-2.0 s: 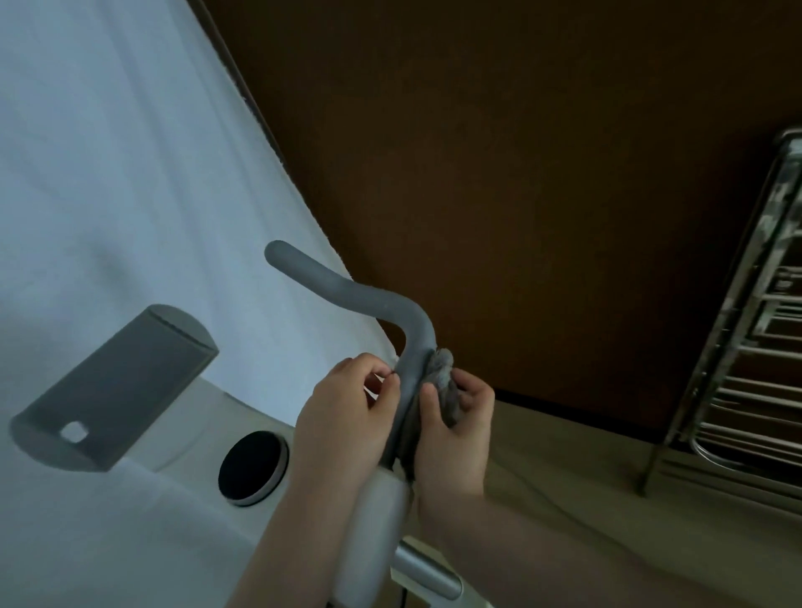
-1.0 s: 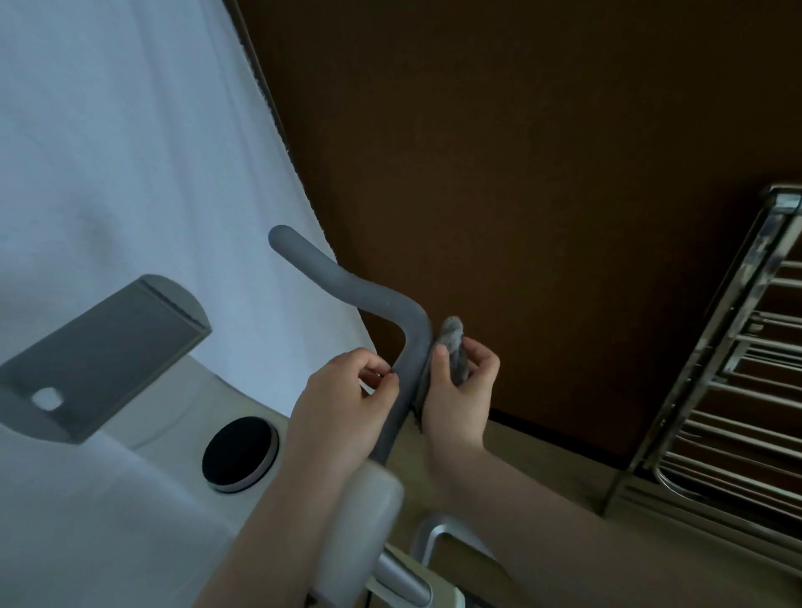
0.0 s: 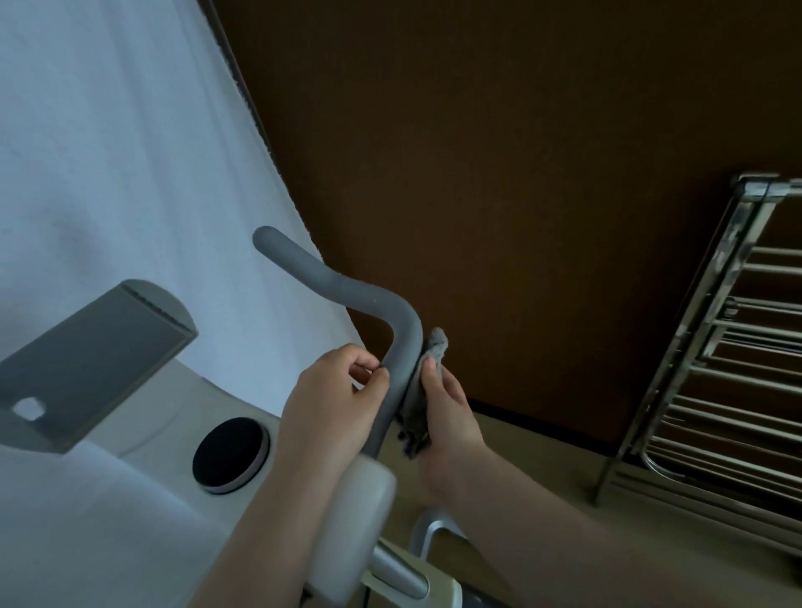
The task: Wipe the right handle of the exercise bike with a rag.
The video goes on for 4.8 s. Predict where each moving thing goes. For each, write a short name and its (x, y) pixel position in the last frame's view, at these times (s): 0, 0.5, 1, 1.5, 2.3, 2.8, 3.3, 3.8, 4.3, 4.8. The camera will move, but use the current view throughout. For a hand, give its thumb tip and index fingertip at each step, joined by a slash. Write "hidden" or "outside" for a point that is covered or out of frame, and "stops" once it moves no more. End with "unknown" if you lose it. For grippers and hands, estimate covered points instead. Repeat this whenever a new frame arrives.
gray cloth rag: (421, 389) (426, 345) (428, 357) (413, 339) (396, 314) (394, 323) (395, 318) (399, 319) (390, 306) (402, 307)
right hand: (422, 361)/(413, 359) (423, 337)/(404, 335) (421, 346)/(386, 353) (393, 345)/(419, 317) (391, 315)/(407, 293) (380, 319)/(402, 289) (382, 318)/(405, 302) (393, 323)/(408, 299) (384, 297)/(388, 292) (394, 304)/(397, 293)

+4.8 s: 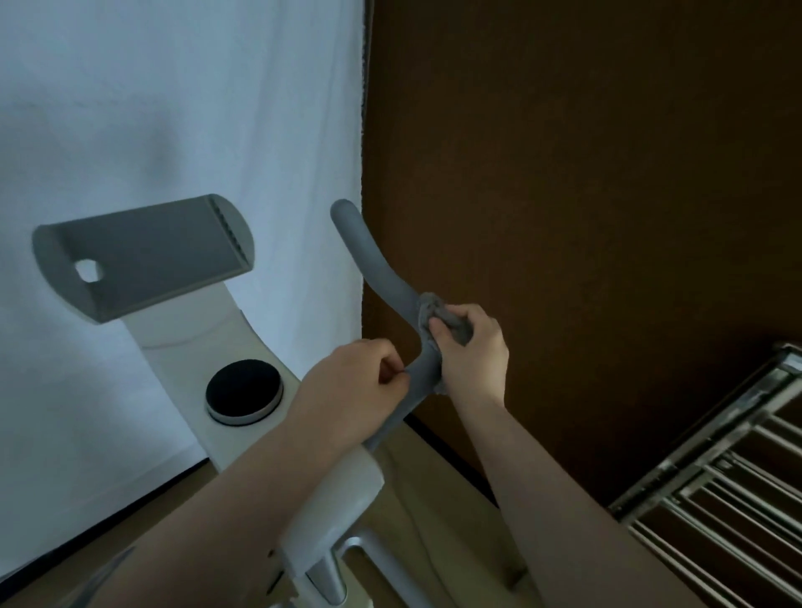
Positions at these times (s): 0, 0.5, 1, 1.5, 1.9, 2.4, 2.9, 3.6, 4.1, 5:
gray cloth rag: (442, 326) (430, 374) (395, 371) (391, 390) (377, 391) (374, 398) (433, 376) (430, 312) (420, 306) (427, 351)
left hand: (407, 367)/(406, 369) (362, 338)/(388, 328) (344, 321)/(370, 314) (355, 340)/(381, 340) (331, 370)/(344, 363) (329, 374)/(344, 378) (411, 335)/(412, 346) (422, 347)/(425, 351) (422, 348)/(424, 350) (397, 361)/(395, 367)
right hand: (436, 320)/(443, 311) (424, 361)/(436, 348) (385, 360)/(392, 351) (379, 378)/(380, 363) (363, 377)/(368, 367) (367, 390)/(370, 375) (418, 377)/(432, 362) (434, 313)/(436, 290) (426, 307)/(422, 285) (413, 340)/(415, 343)

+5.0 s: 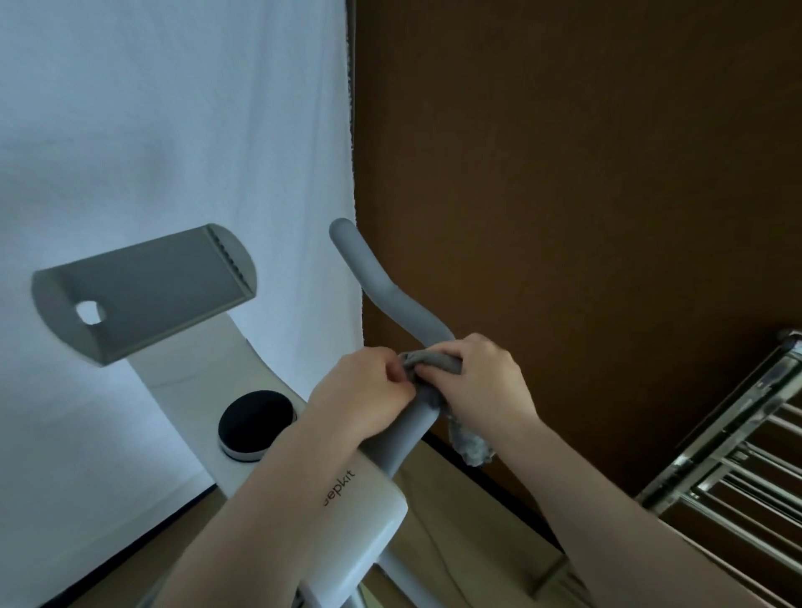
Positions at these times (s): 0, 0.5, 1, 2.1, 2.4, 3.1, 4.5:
gray cloth rag: (437, 367) (432, 361) (418, 366) (438, 362) (445, 356) (445, 355) (443, 341)
left hand: (408, 380)/(407, 387) (421, 418)/(397, 415) (416, 429)/(397, 418) (434, 403)/(420, 397) (444, 405)/(424, 386) (454, 414)/(422, 400) (453, 413)/(420, 394)
right hand: (423, 357)/(425, 360) (414, 361)/(423, 357) (396, 369)/(408, 376) (433, 354)/(443, 349) (423, 356)/(472, 336) (428, 354)/(450, 339) (438, 341)/(455, 326)

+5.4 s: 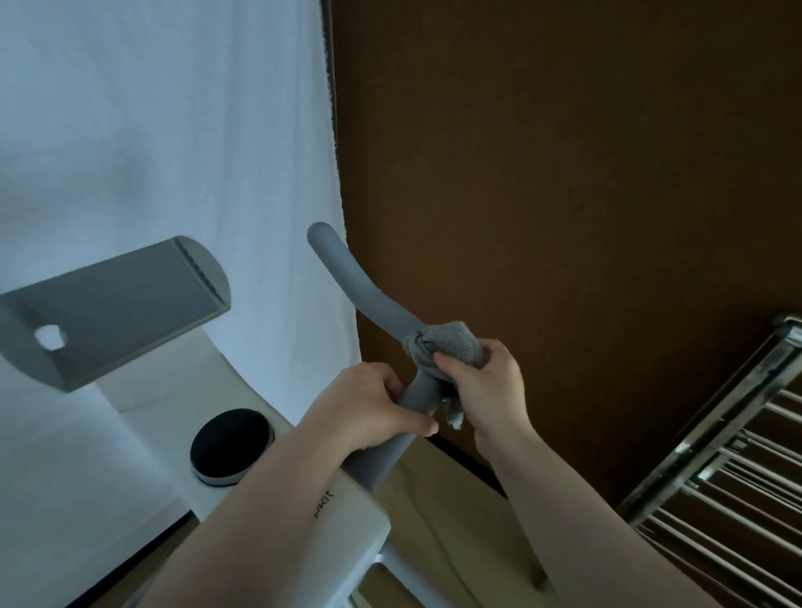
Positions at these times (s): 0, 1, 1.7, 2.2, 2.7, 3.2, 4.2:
gray cloth rag: (445, 351) (442, 351) (412, 302) (390, 288) (401, 303) (388, 309) (361, 295)
left hand: (440, 424)/(406, 406) (439, 421)/(409, 404) (445, 411)/(418, 393) stops
right hand: (438, 348)/(461, 338) (431, 356)/(452, 319) (403, 304)/(398, 284) (383, 295)/(373, 266) (393, 310)/(385, 276) (379, 320)/(374, 280) (350, 309)/(345, 278)

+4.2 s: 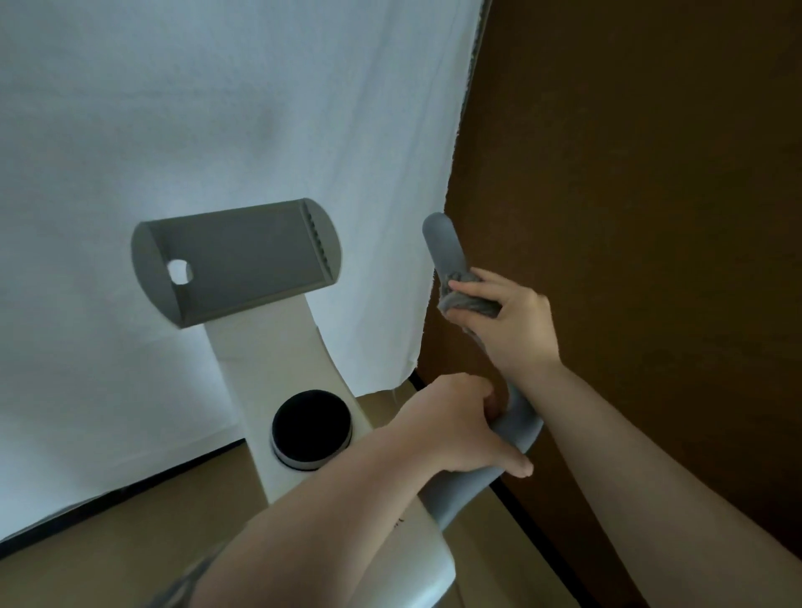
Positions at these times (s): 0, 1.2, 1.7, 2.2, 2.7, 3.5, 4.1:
gray cloth rag: (466, 301) (446, 214) (465, 243) (465, 266) (451, 237) (491, 300) (538, 367)
right hand: (450, 313)/(454, 278) (436, 213)/(440, 196) (459, 234)/(468, 259) (455, 257)/(469, 242) (441, 238)/(458, 208) (469, 295)/(474, 276) (527, 358)/(543, 337)

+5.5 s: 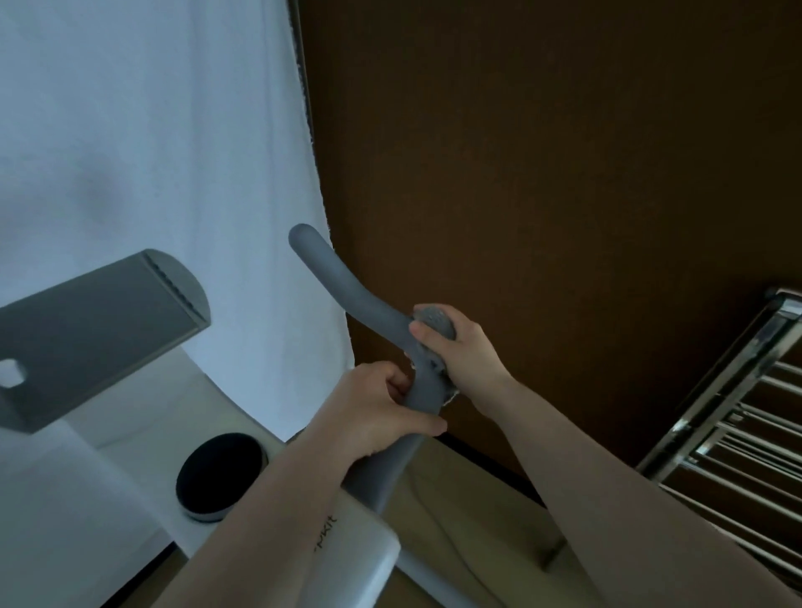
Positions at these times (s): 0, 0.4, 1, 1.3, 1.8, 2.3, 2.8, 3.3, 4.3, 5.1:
gray cloth rag: (434, 332) (423, 314) (395, 300) (363, 276) (338, 248) (302, 227) (292, 215) (298, 216) (295, 235) (318, 233)
right hand: (410, 321)/(414, 307) (403, 308)/(399, 297) (375, 304)/(368, 289) (335, 288)/(333, 263) (309, 255)/(309, 224) (282, 248)/(274, 210) (270, 219)/(288, 223) (276, 215)/(283, 220) (276, 241)/(275, 226) (296, 238)/(303, 223)

